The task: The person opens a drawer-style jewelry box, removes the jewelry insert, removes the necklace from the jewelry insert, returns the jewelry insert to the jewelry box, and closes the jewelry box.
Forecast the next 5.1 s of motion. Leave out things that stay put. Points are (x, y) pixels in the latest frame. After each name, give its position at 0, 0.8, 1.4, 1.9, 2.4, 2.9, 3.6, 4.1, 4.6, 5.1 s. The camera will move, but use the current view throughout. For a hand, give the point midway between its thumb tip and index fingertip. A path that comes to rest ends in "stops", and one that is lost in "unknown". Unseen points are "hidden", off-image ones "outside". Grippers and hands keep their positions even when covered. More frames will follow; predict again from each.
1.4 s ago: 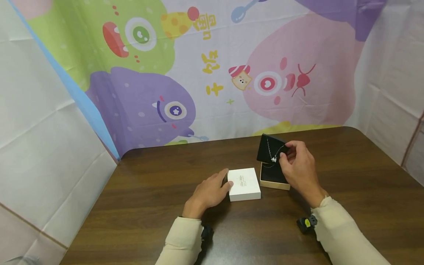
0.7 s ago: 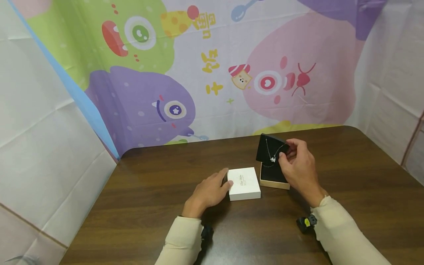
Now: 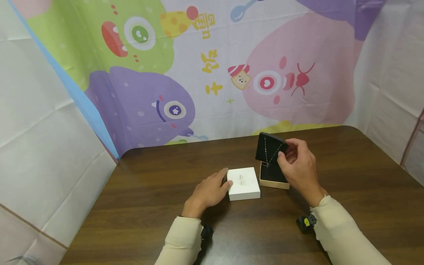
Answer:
black foam jewelry insert: (270, 149) (268, 146) (268, 147) (267, 147) (265, 148) (263, 152) (262, 154) (262, 155) stops
silver pendant necklace: (268, 161) (266, 160) (265, 160) (265, 160) (263, 162) (260, 166) (259, 167) stops
right hand: (278, 147) (277, 145) (276, 145) (275, 146) (273, 146) (270, 148) (269, 149) stops

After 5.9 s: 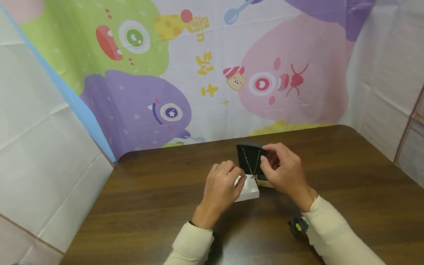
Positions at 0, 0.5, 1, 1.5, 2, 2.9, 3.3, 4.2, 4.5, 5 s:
black foam jewelry insert: (252, 160) (249, 161) (248, 162) (248, 162) (247, 161) (248, 160) (248, 161) (248, 167) (247, 168) (246, 170)
silver pendant necklace: (253, 172) (250, 173) (251, 174) (253, 175) (253, 175) (252, 171) (252, 173) (244, 167) (243, 166) (236, 162)
left hand: (239, 173) (241, 174) (243, 175) (246, 173) (248, 175) (249, 175) (248, 173) (238, 166) (235, 166) (228, 161)
right hand: (259, 152) (257, 154) (256, 154) (255, 155) (254, 155) (255, 154) (255, 154) (254, 156) (253, 157) (252, 159)

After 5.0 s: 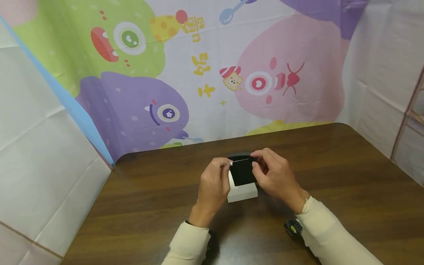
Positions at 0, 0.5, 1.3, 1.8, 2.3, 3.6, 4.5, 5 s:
black foam jewelry insert: (243, 170) (242, 172) (241, 174) (240, 175) (239, 176) (236, 180) stops
left hand: (225, 161) (223, 161) (222, 160) (221, 160) (221, 160) (217, 159) (223, 161) (225, 160)
right hand: (249, 159) (248, 160) (246, 162) (246, 162) (245, 163) (241, 169) stops

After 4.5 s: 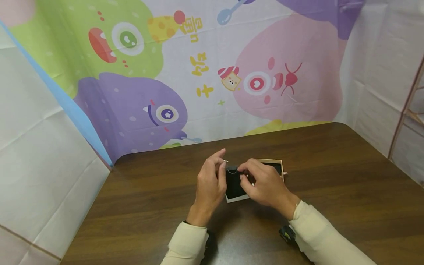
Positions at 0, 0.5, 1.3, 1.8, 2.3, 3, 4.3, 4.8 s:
black foam jewelry insert: (235, 183) (235, 182) (234, 184) (233, 185) (233, 185) (232, 185) (231, 188) (229, 189)
silver pendant necklace: (227, 163) (229, 163) (227, 159) (227, 159) (228, 159) (228, 160) (224, 159) (220, 158)
left hand: (221, 161) (223, 160) (222, 157) (221, 156) (222, 156) (222, 156) (218, 155) (214, 154)

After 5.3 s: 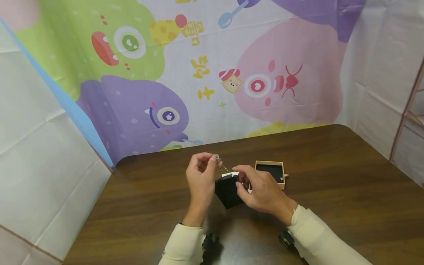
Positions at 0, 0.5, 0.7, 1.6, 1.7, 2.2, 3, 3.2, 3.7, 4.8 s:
silver pendant necklace: (219, 160) (216, 159) (215, 159) (211, 158) (208, 157) (200, 156) (192, 159) (192, 159) (194, 161) (196, 164)
left hand: (212, 155) (211, 154) (210, 154) (205, 152) (203, 151) (194, 148) (186, 149) (187, 150) (188, 152) (190, 155)

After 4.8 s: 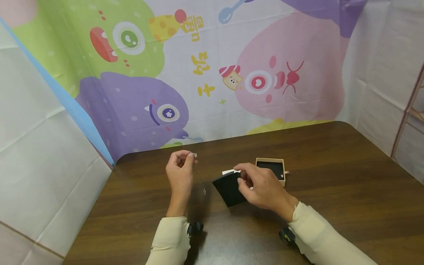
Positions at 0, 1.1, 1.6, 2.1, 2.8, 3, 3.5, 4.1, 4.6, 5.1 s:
silver pendant necklace: (196, 162) (201, 167) (204, 173) (205, 178) (206, 187) stops
left hand: (191, 153) (196, 158) (201, 161) (202, 164) (204, 169) (204, 169) (205, 172) (205, 172) (203, 173) (200, 170)

